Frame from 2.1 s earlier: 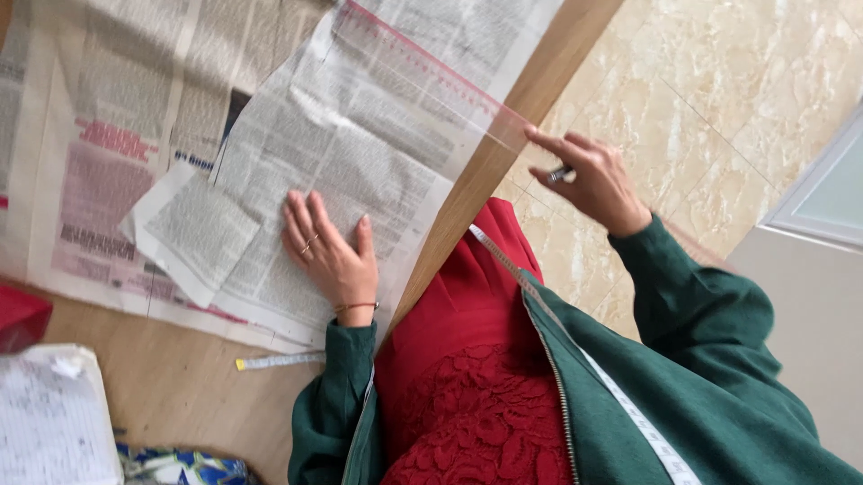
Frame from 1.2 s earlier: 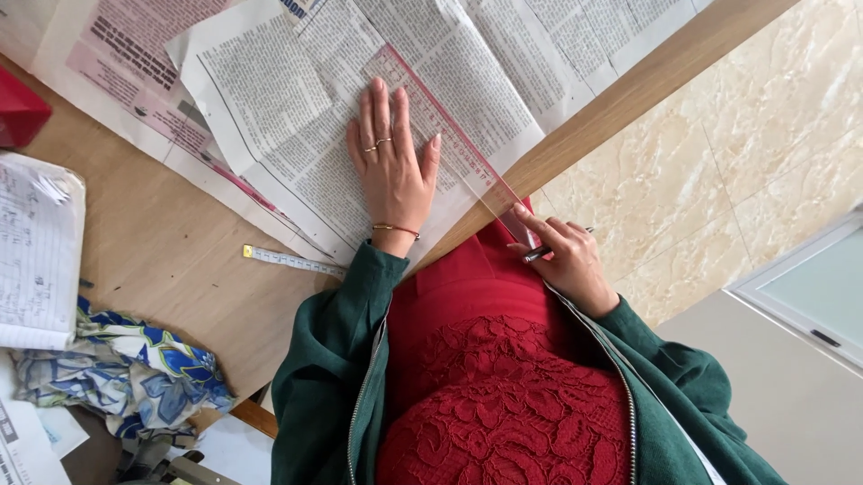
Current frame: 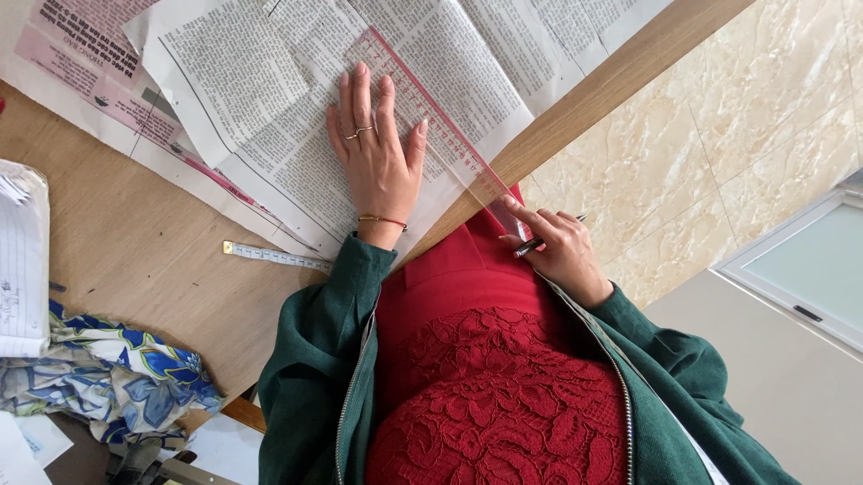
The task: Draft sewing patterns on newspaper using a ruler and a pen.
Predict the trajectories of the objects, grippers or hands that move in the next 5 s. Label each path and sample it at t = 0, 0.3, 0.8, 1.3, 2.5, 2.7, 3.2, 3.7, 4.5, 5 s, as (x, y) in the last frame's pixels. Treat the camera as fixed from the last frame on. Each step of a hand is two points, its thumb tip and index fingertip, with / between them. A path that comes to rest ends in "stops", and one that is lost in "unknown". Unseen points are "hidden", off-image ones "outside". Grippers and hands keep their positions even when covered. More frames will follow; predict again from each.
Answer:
long clear pink ruler: (477, 175) (476, 176) (466, 170) (465, 167) (435, 0) outside outside outside outside outside
black pen: (546, 236) (545, 235) (442, 19) (388, 10) outside outside outside outside outside outside
left hand: (425, 120)/(387, 77) (427, 119)/(385, 76) (444, 131)/(384, 71) (449, 135)/(385, 72) (443, 144)/(415, 108) (446, 111)/(411, 82) (467, 59)/(408, 23) (469, 58)/(411, 19) (467, 65)/(415, 24) (469, 66)/(418, 24)
right hand: (503, 239)/(506, 200) (507, 236)/(506, 200) (409, 30)/(402, 36) (362, 16)/(383, 23) outside outside outside outside outside outside

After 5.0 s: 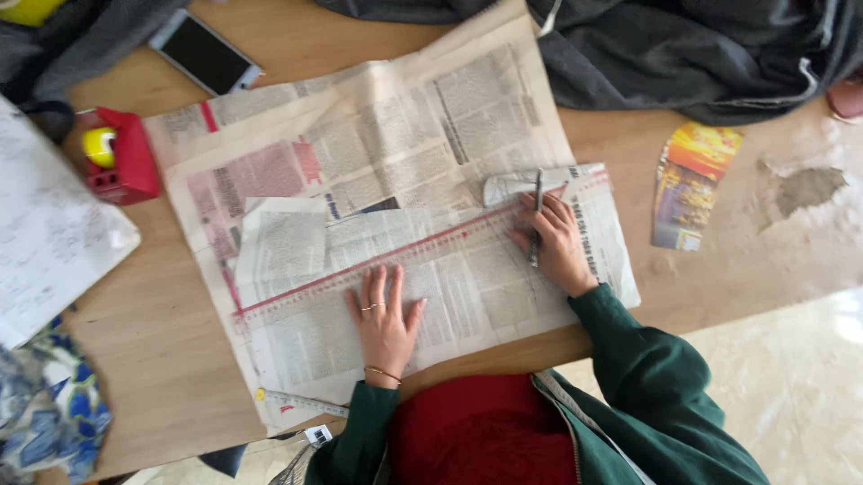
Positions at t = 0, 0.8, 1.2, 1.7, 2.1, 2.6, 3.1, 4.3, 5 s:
long clear pink ruler: (426, 251) (426, 248) (457, 242) (459, 240) (423, 259) (426, 253) (427, 254) (426, 257) (422, 298)
black pen: (537, 216) (537, 215) (555, 210) (538, 227) (544, 222) (535, 224) (396, 250) (725, 204) (733, 176)
left hand: (423, 303)/(400, 270) (424, 299)/(401, 266) (428, 299)/(406, 269) (444, 291)/(423, 255) (423, 306)/(401, 278) (448, 303)/(418, 265) (454, 298)/(422, 263) (424, 275)/(391, 263) (439, 281)/(426, 256)
right hand: (506, 234)/(520, 221) (508, 228)/(522, 220) (537, 227)/(539, 224) (513, 242)/(523, 224) (521, 236)/(524, 226) (519, 229)/(511, 210) (380, 259)/(383, 255) (665, 192)/(715, 184) (672, 194)/(749, 185)

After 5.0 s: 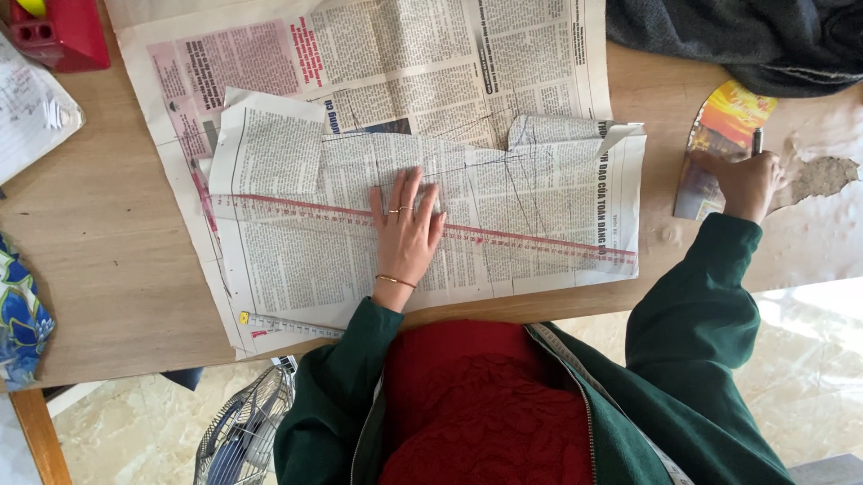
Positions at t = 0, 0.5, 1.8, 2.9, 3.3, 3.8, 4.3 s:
black pen: (757, 145) (765, 141) (559, 97) (550, 96) (550, 92) stops
colorful curved card template: (721, 141) (722, 142) (449, 129) stops
left hand: (444, 213)/(435, 183) (443, 213)/(437, 183) (449, 210)/(423, 168) (457, 221)/(431, 173) stops
right hand: (691, 156)/(767, 158) (710, 150)/(768, 147) (506, 115)/(515, 84) (514, 117)/(531, 92) (516, 113)/(531, 87) (520, 107)/(536, 88) (520, 102)/(538, 85)

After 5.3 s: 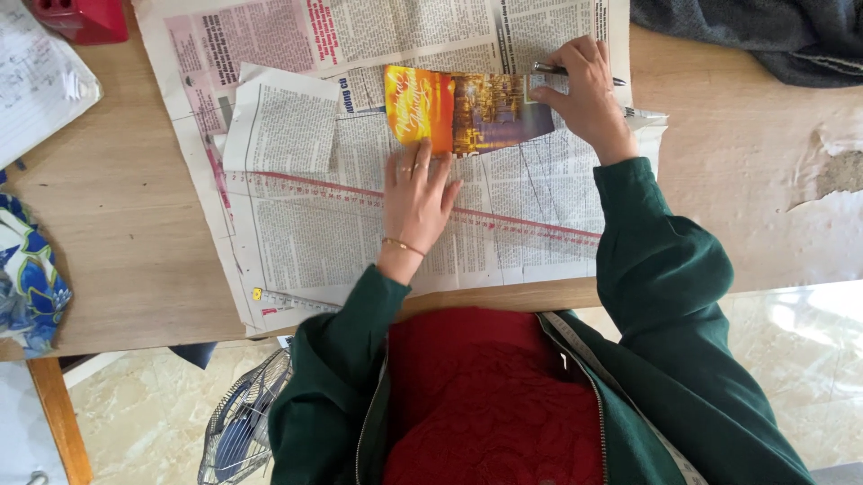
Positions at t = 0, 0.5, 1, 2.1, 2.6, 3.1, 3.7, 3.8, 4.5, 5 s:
black pen: (574, 74) (631, 128) (433, 190) (534, 155) (562, 147) (433, 183) (518, 165) (577, 142) (577, 117) (573, 165)
colorful curved card template: (468, 110) (471, 107) (472, 107) (473, 107) (471, 107) (471, 111) (473, 108) (474, 108) (466, 107) (738, 94)
left hand: (460, 179)/(446, 154) (427, 127)/(477, 128) (466, 129)/(489, 131) (434, 116)/(512, 133) (438, 116)/(514, 132) (445, 120)/(513, 134) (444, 121)/(515, 134) (442, 111)/(517, 135) (433, 257)/(481, 215) (460, 275)/(465, 224)
right hand: (533, 92)/(551, 70) (617, 121)/(599, 118) (427, 200)/(429, 182) (534, 149)/(527, 148) (560, 140)/(556, 138) (423, 183)/(426, 170) (515, 160)/(513, 155) (580, 132)/(573, 132) (522, 117)/(558, 89) (781, 129)/(778, 144)

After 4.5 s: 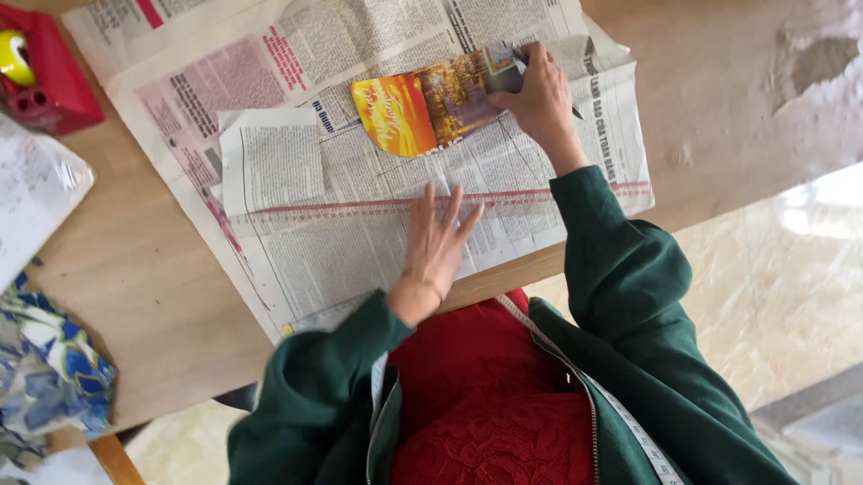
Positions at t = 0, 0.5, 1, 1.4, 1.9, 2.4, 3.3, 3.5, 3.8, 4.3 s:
long clear pink ruler: (438, 209) (440, 209) (440, 215) (445, 218) (395, 205) (392, 204) (373, 210) (366, 213) (359, 215) (356, 213)
black pen: (546, 81) (554, 128) (563, 177) (574, 167) (557, 103) (566, 64) (561, 63) (559, 64) (552, 72) (539, 85)
colorful curved card template: (438, 100) (695, 18) (675, 60) stops
left hand: (444, 251)/(479, 199) (474, 261)/(467, 211) (474, 231)/(455, 202) (445, 232)/(428, 234) (351, 239)/(342, 235) (339, 239)/(325, 235) (343, 233)/(318, 231) stops
right hand: (494, 95)/(521, 60) (746, 40)/(747, 56) (547, 191)/(546, 167) (528, 192)/(534, 185) (547, 104)/(532, 95) (547, 62)/(555, 67) (538, 58)/(551, 69) (533, 63)/(546, 73) (527, 72)/(541, 78) (517, 84)/(534, 88)

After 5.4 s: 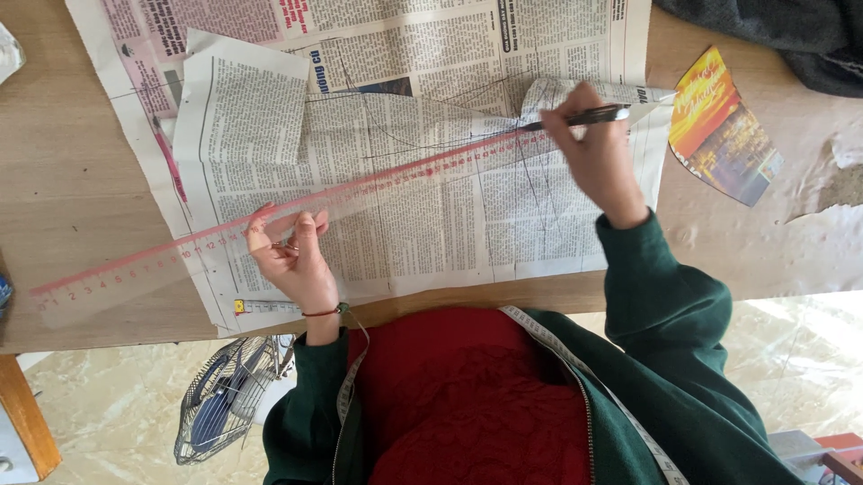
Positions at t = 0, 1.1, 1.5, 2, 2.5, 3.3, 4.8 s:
long clear pink ruler: (321, 205) (314, 177) (302, 161) (295, 142) (294, 126) (318, 113) (358, 118)
black pen: (574, 120) (504, 155) (472, 162) (456, 168) (455, 172) (431, 169) (395, 152)
left hand: (304, 214)/(275, 210) (296, 185)/(269, 176) (296, 166)/(273, 153) (290, 143)/(271, 133) (289, 121)/(272, 110) (300, 94)/(283, 93) (333, 61)/(316, 49)
right hand: (550, 111)/(566, 120) (468, 147)/(483, 152) (450, 150)/(462, 158) (432, 154)/(445, 163) (429, 155)/(441, 166) (411, 150)/(422, 167) (380, 127)/(385, 150)

